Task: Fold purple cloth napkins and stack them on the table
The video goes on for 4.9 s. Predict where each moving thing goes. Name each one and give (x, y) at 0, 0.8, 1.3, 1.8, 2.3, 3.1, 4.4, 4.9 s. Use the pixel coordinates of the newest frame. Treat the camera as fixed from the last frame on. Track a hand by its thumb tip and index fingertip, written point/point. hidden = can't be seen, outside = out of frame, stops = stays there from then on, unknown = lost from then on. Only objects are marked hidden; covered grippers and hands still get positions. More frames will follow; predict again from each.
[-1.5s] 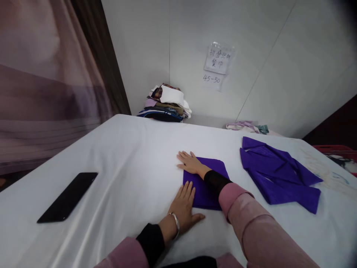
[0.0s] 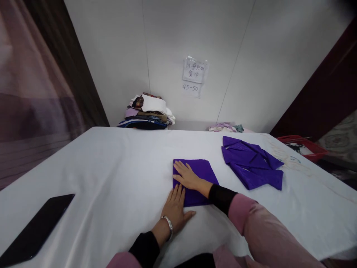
left hand: (196, 212)/(185, 190) (201, 213)/(193, 191) unknown
right hand: (174, 177)/(173, 165) (206, 219)/(203, 195) (225, 217)/(223, 197) (205, 212)/(200, 197) (222, 200)/(216, 198) (189, 215)/(187, 194) (212, 213)/(211, 189) (211, 211)/(210, 189)

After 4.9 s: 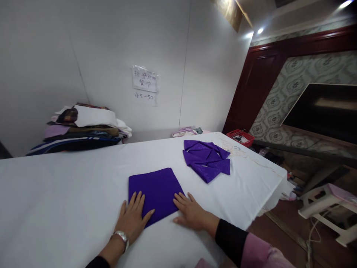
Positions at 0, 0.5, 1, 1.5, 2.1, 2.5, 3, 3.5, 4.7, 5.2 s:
purple cloth napkin: (155, 194) (155, 194) (155, 194) (155, 194) (155, 194) (155, 194) (156, 196) (148, 204) (143, 209) (149, 220)
left hand: (152, 210)/(144, 195) (152, 212)/(145, 197) (151, 213)/(144, 198) (151, 213)/(144, 198) (151, 212)/(143, 197) (153, 210)/(145, 195) (157, 225)/(160, 216) (118, 225)/(126, 222) (102, 251)/(112, 244) (163, 250)/(169, 238)
right hand: (174, 223)/(173, 199) (121, 208)/(122, 195) (121, 182)/(124, 173) (116, 192)/(119, 177) (143, 204)/(144, 187) (178, 198)/(179, 183) (188, 211)/(181, 202) (161, 246)/(157, 248) (172, 209)/(176, 208) (174, 242)/(170, 228)

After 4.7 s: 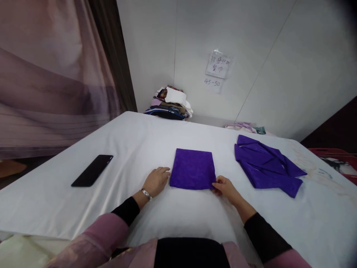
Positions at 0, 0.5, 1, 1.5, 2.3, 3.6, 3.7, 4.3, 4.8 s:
purple cloth napkin: (193, 169) (197, 177) (195, 174) (191, 171) stops
left hand: (168, 176)/(172, 177) (200, 203)/(205, 199) (199, 191)/(198, 195) (175, 183)/(175, 168) (168, 184)/(170, 173) (167, 184)/(168, 186) (167, 184)/(168, 186) (190, 171)/(190, 163) (189, 171)/(189, 160)
right hand: (212, 183)/(216, 184) (211, 204)/(208, 193) (208, 185)/(206, 180) (197, 161)/(197, 163) (193, 159)/(195, 152) (195, 160)/(197, 153) (195, 160)/(197, 153) (195, 160)/(196, 158) (197, 158)/(196, 158)

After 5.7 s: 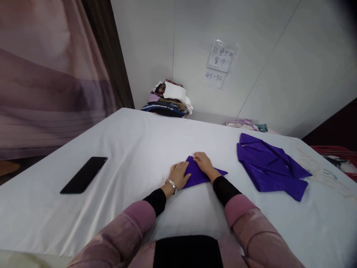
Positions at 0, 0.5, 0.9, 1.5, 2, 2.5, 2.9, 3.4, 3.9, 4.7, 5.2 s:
purple cloth napkin: (194, 172) (195, 172) (194, 173) (194, 173) (194, 173) (194, 173) (194, 173) (194, 173) (194, 173) (193, 177) (189, 187)
left hand: (190, 174)/(190, 163) (198, 180)/(194, 166) (197, 179)/(194, 165) (197, 178)/(194, 165) (192, 178)/(191, 166) (155, 194)/(156, 182) (168, 194)/(167, 193) (163, 193)/(168, 193) (192, 188)/(190, 174) (187, 174)/(189, 174) (180, 185)/(180, 191)
right hand: (195, 159)/(193, 160) (192, 158)/(192, 154) (195, 167)/(196, 158) (207, 163)/(209, 155) (192, 172)/(193, 161) (193, 174)/(194, 162) (193, 174)/(194, 162) (193, 177)/(193, 165) (192, 174)/(192, 162) (193, 166)/(192, 157) (193, 205)/(182, 197)

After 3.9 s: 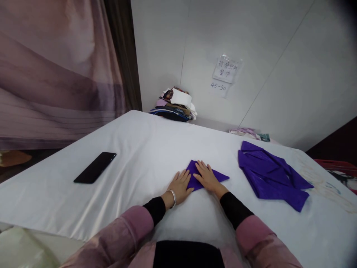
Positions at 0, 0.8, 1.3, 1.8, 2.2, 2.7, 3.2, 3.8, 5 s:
purple cloth napkin: (195, 177) (195, 179) (191, 187) (197, 178) (197, 175) stops
left hand: (193, 189)/(192, 176) (189, 175)/(191, 176) (182, 184)/(181, 191) (184, 181)/(188, 178) (184, 175)/(185, 169) (183, 172)/(183, 167) (182, 173)/(182, 168) (181, 170)/(181, 173) (201, 183)/(200, 170)
right hand: (194, 175)/(194, 164) (195, 167)/(195, 159) (194, 205)/(183, 195) (204, 184)/(200, 181) (203, 168)/(204, 167) (204, 164)/(203, 163) stops

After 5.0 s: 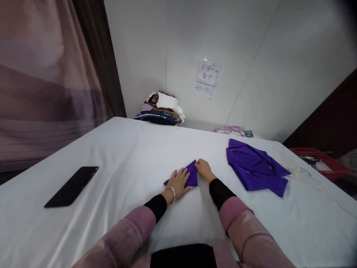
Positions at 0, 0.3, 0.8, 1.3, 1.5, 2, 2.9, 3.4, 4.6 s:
right hand: (196, 163)/(196, 164) (179, 175)/(179, 164) (186, 162)/(186, 157) (180, 177)/(182, 165) (181, 177)/(184, 165) (182, 179)/(185, 167) (181, 179)/(183, 166) (181, 179)/(182, 166) (186, 166)/(186, 159)

